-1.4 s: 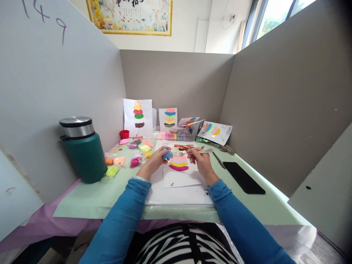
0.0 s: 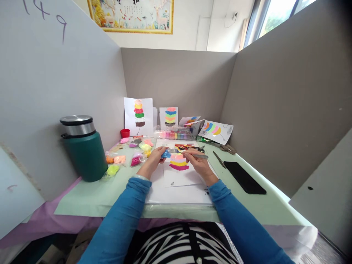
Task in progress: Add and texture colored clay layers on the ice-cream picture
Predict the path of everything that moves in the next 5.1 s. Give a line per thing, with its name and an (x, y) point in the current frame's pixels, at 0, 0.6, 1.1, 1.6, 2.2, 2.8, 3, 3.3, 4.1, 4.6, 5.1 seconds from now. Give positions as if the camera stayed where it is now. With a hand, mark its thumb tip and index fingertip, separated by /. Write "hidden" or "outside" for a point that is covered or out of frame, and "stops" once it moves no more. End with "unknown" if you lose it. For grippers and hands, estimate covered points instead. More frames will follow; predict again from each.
small piece of blue clay: hidden hidden hidden hidden hidden hidden hidden hidden (175, 142) (173, 144) (168, 150)
left hand: (169, 148)/(170, 149) (169, 147)/(170, 149) (168, 145)/(168, 148) (169, 145)/(169, 147) (170, 148)/(169, 148) (171, 148)/(168, 149) (170, 148)/(167, 149) (168, 147)/(165, 149) (161, 151)/(159, 147) (155, 149)/(153, 146) (171, 150)/(169, 146)
right hand: (186, 153)/(183, 157) (187, 152)/(183, 156) (188, 150)/(185, 154) (187, 149)/(185, 154) (187, 150)/(188, 151) (190, 150)/(191, 150) (192, 150)/(192, 150) (193, 149)/(194, 150) (195, 145)/(192, 147) (192, 146)/(190, 148) (183, 152)/(179, 153)

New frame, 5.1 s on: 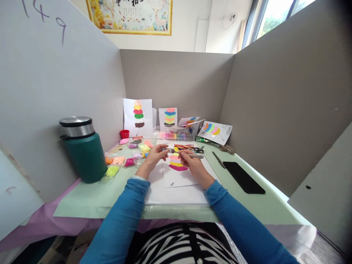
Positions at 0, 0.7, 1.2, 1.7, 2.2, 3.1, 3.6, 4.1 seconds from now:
bag of blue clay: hidden (154, 155) (155, 153) (160, 152) (160, 152) (164, 153) stops
left hand: (170, 151)/(168, 147) (149, 151)/(152, 148) (156, 154)/(153, 150) (160, 155)/(160, 150) (160, 155)/(160, 150) (164, 156)/(165, 152) stops
right hand: (182, 153)/(179, 153) (188, 148)/(185, 150) (187, 149)/(185, 151) (188, 148)/(185, 150) (185, 150)/(182, 153) (187, 148)/(184, 152) (184, 150)/(182, 155) (183, 150)/(180, 153)

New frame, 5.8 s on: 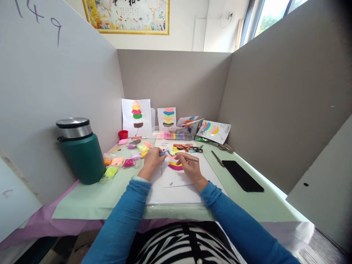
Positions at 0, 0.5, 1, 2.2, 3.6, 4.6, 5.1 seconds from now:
bag of blue clay: (163, 153) (161, 153) (152, 153) hidden hidden hidden hidden
metal fork: (183, 156) (186, 156) (188, 156) (182, 156) (187, 155) (207, 159) (205, 154)
small piece of blue clay: (167, 153) (169, 152) (171, 148) (164, 152) (159, 150) hidden hidden
left hand: (164, 155)/(161, 154) (162, 155)/(160, 154) (152, 153)/(148, 151) (163, 149)/(162, 148) (160, 144)/(160, 151) (160, 146)/(161, 152) (163, 152)/(162, 150)
right hand: (179, 155)/(175, 155) (182, 153)/(178, 155) (183, 152)/(179, 152) (181, 153)/(177, 155) (183, 152)/(179, 154) (211, 163)/(206, 161) (209, 159)/(206, 159)

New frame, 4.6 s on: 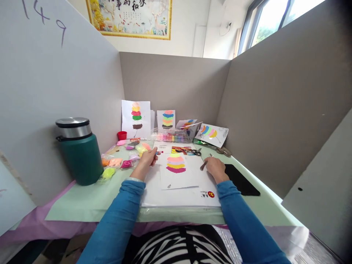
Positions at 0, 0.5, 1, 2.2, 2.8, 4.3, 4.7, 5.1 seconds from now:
left hand: (158, 148)/(159, 154) (161, 154)/(161, 152) (168, 143)/(175, 148) (162, 144)/(177, 148) (163, 145)/(177, 149) (162, 145)/(176, 148) (165, 146)/(177, 149) (164, 143)/(177, 147)
right hand: (209, 166)/(204, 164) (207, 162)/(204, 162) (168, 165)/(169, 151) (169, 168)/(168, 154) (169, 167)/(168, 153) (169, 169)/(167, 155) (170, 167)/(170, 152) (170, 166)/(169, 153)

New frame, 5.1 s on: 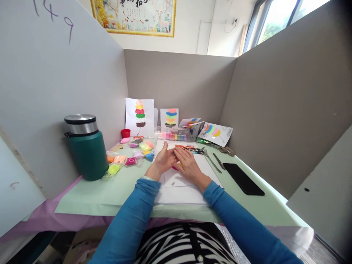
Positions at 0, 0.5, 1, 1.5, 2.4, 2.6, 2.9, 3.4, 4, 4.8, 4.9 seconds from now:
small piece of blue clay: (174, 153) (175, 152) hidden hidden hidden (175, 173) (175, 174) (180, 161) (182, 158) (185, 155) (186, 154)
left hand: (167, 141)/(181, 145) (165, 142)/(180, 146) (165, 141)/(178, 146) (167, 142)/(181, 146) (175, 148)/(176, 148) (170, 144)/(176, 147) (169, 148)/(173, 151) (171, 150)/(174, 153) (181, 159)/(182, 156) (174, 149)/(175, 152) (165, 150)/(165, 149)
right hand: (174, 164)/(172, 151) (176, 162)/(175, 150) (171, 170)/(169, 154) (172, 168)/(169, 155) (172, 166)/(170, 154) (174, 161)/(171, 153) (175, 172)/(174, 169) (179, 162)/(178, 161) (176, 163)/(174, 154) (186, 156)/(184, 154) (187, 155)/(185, 153)

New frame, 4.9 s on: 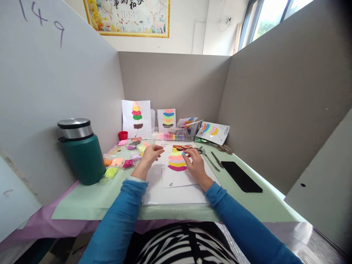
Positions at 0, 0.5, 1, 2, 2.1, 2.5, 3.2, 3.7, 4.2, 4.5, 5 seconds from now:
small piece of blue clay: (183, 154) (180, 160) (176, 172) stops
left hand: (163, 151)/(163, 150) (147, 155)/(146, 150) (160, 161)/(162, 161) (160, 161)/(161, 160) (160, 161)/(161, 160) (160, 161)/(161, 160) (164, 166)/(163, 161) stops
right hand: (185, 155)/(183, 154) (180, 161)/(179, 160) (177, 171)/(174, 171) (177, 178)/(173, 173) (177, 179)/(174, 176) (176, 179)/(175, 177) (177, 178)/(174, 175) (187, 164)/(182, 162) (187, 165)/(180, 164) (188, 166)/(180, 161) (177, 180)/(173, 172)

